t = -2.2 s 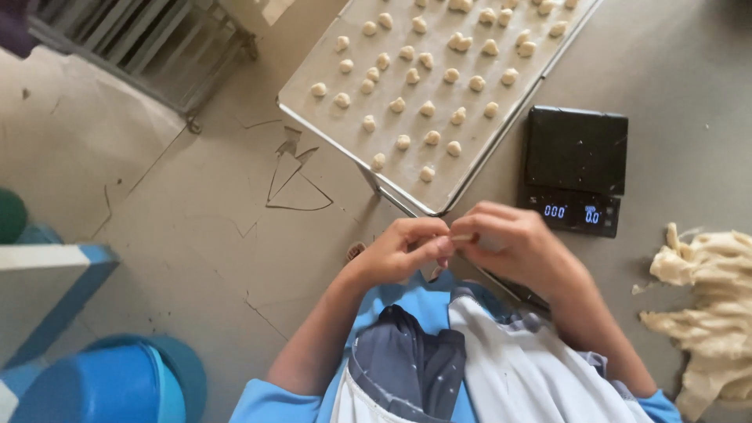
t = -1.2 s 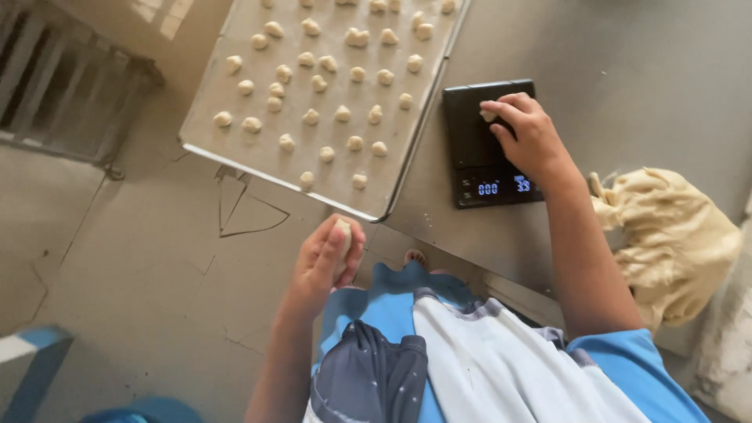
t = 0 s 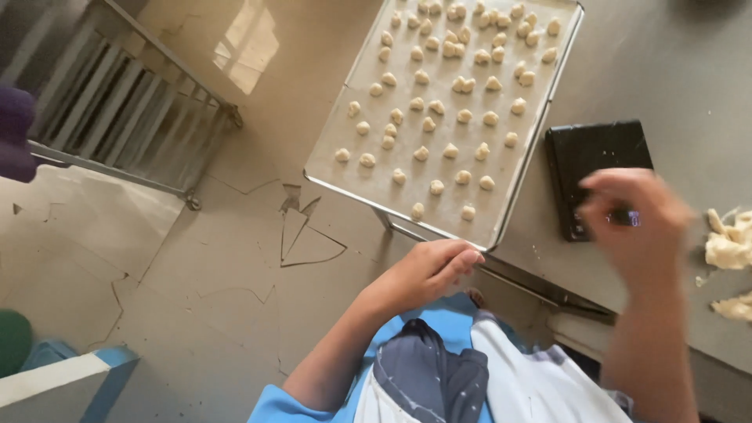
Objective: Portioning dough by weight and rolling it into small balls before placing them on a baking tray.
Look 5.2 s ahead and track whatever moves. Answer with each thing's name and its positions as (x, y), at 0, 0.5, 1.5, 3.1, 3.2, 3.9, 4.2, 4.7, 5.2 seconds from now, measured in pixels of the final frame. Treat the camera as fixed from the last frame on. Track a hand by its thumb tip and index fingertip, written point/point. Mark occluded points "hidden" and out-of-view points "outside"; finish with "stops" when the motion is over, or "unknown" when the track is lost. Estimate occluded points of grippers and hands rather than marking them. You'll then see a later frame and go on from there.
short dough log: hidden (432, 248) (484, 279) hidden hidden hidden (257, 73) (278, 88) (318, 98)
small dough ball: hidden (633, 161) (508, 167) (502, 175) stops
small dough ball: hidden hidden hidden hidden hidden (310, 141) (425, 146) (607, 154) (607, 154)
left hand: (470, 253)/(477, 270) (433, 233)/(444, 246) (494, 289)/(498, 285) (422, 195)/(436, 239) (302, 159)/(323, 197) (271, 99)/(274, 127) (253, 40)/(268, 87) (281, 70)/(281, 110) (318, 71)/(318, 118)
right hand: (588, 201)/(590, 194) (666, 154)/(655, 147) (513, 206)/(510, 184) (351, 118)/(359, 122) (360, 114)/(381, 117) (289, 115)/(288, 110) (470, 184)/(474, 198) (592, 208)/(645, 195) unknown

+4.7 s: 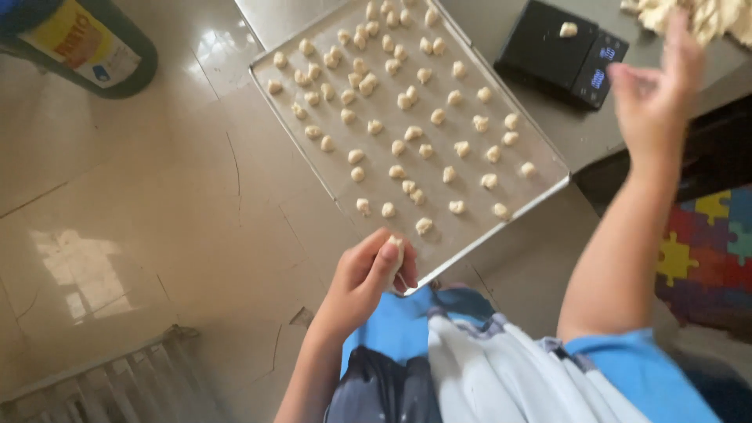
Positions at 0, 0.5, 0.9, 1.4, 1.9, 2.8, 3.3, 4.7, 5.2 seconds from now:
short dough log: (395, 254) (405, 220) (515, 177) (558, 206) (602, 236) (744, 114) (722, 192) outside (726, 118)
small dough ball: hidden hidden hidden hidden hidden outside (600, 31) hidden hidden
left hand: (392, 237)/(407, 265) (388, 202)/(414, 234) (501, 174)/(524, 175) (592, 195)/(590, 193) (608, 230)/(604, 224) (737, 126)/(733, 104) (701, 202)/(738, 193) outside/(693, 198) (749, 131)/(700, 105)

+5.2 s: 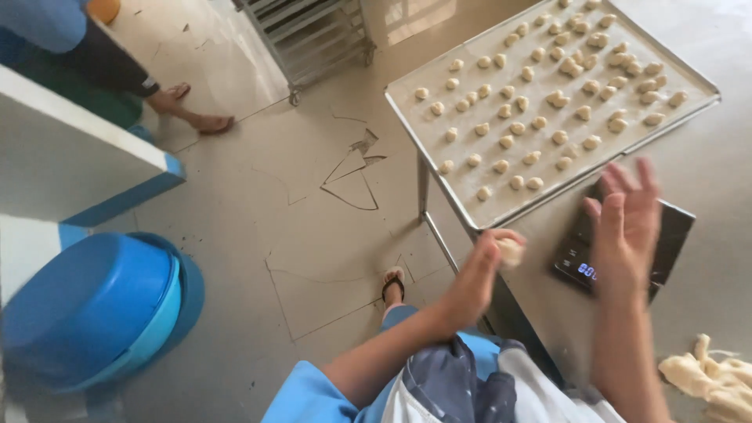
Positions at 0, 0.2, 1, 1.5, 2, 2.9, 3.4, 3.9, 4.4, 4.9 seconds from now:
short dough log: (509, 250) (534, 258) (612, 256) (555, 243) (583, 302) (462, 204) (494, 227) (532, 256) (530, 261) (527, 267)
small dough ball: hidden hidden hidden hidden hidden (622, 169) (679, 197) (741, 227) (733, 222) (725, 216)
left hand: (493, 246)/(525, 248) (517, 240)/(531, 178) (569, 266)/(606, 217) (555, 244)/(558, 259) (593, 302)/(580, 320) (458, 186)/(478, 208) (536, 210)/(524, 233) (531, 242)/(548, 242) (566, 269)/(550, 294) (637, 337)/(634, 331)
right hand: (601, 198)/(642, 156) (557, 263)/(555, 202) (720, 227)/(726, 147) (546, 264)/(575, 225) (579, 316)/(579, 287) (610, 175)/(638, 173) (524, 233)/(521, 211) (669, 162)/(703, 164) (568, 278)/(563, 261) (709, 224)/(739, 223)

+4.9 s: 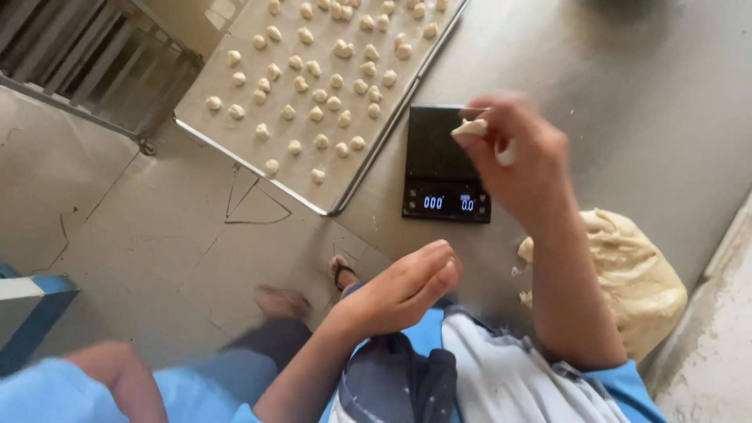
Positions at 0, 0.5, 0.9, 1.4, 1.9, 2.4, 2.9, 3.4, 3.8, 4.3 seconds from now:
short dough log: (335, 261) (336, 266) (271, 246) (263, 231) (255, 217) (246, 202) (275, 242) (283, 229) (288, 220) (294, 209)
small dough ball: (470, 128) (456, 167) hidden hidden hidden hidden hidden hidden hidden hidden
small dough ball: hidden hidden hidden hidden (359, 137) (437, 135) (406, 147) hidden hidden hidden
left hand: (450, 274)/(459, 262) (325, 254)/(336, 275) (271, 254)/(291, 241) (244, 202)/(264, 213) (224, 243)/(241, 252) (237, 200)/(255, 197) (258, 234)/(293, 245) (281, 234)/(300, 231) (291, 232)/(312, 254) (286, 200)/(304, 244)
right hand: (460, 142)/(476, 133) (520, 131)/(512, 119) (413, 170)/(416, 163) (238, 217)/(215, 182) (350, 147)/(357, 142) (529, 137)/(540, 121) (406, 153)/(411, 144) (285, 222)/(260, 190) (325, 206)/(317, 195) (487, 162)/(512, 141)

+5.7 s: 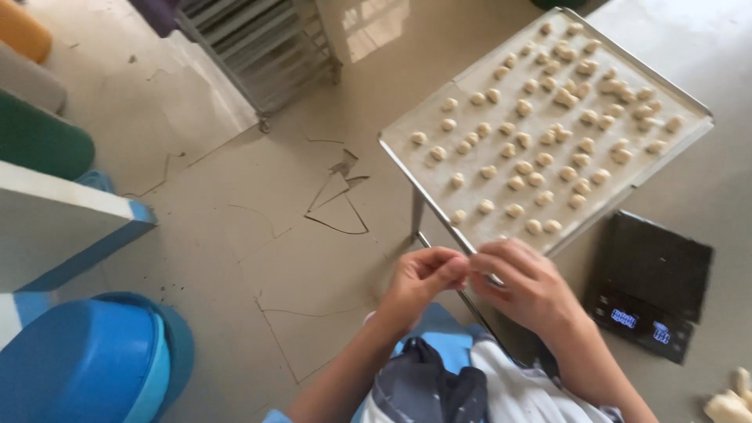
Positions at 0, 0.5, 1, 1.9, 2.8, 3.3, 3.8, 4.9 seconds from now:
short dough log: hidden (406, 118) (430, 134) hidden hidden hidden hidden hidden
long dough log: hidden hidden hidden outside outside outside outside (542, 299)
left hand: (459, 263)/(464, 261) (407, 131)/(411, 120) (430, 129)/(435, 149) outside outside outside outside (554, 304)/(548, 310)

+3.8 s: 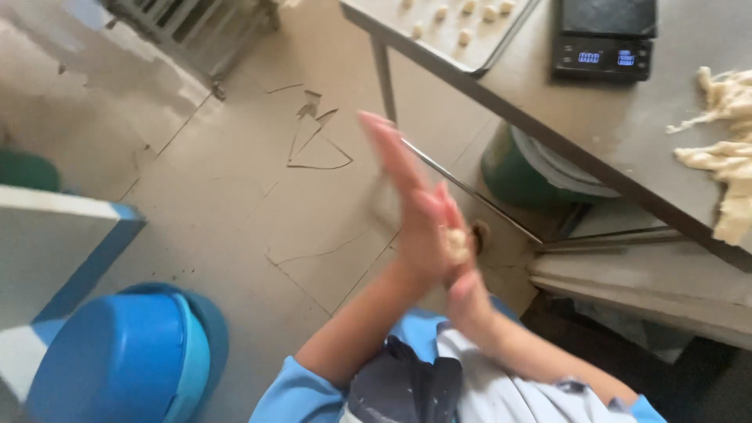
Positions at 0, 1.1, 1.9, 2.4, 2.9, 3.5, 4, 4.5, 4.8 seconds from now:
long dough log: (456, 244) (504, 20) outside (427, 12) (465, 35) (443, 50) (428, 61) (459, 76) (400, 71)
small dough ball: hidden hidden outside outside (499, 9) (463, 32) (463, 32) (463, 32) hidden
left hand: (425, 206)/(389, 135) (513, 10)/(513, 34) outside outside (465, 30)/(475, 45) (433, 21)/(434, 45) (429, 54)/(437, 84) (446, 62)/(460, 80) (388, 52)/(418, 71)
right hand: (474, 282)/(466, 197) (511, 32)/(508, 8) outside outside (520, 5)/(521, 4) (451, 9)/outside (454, 56)/(441, 20) outside outside

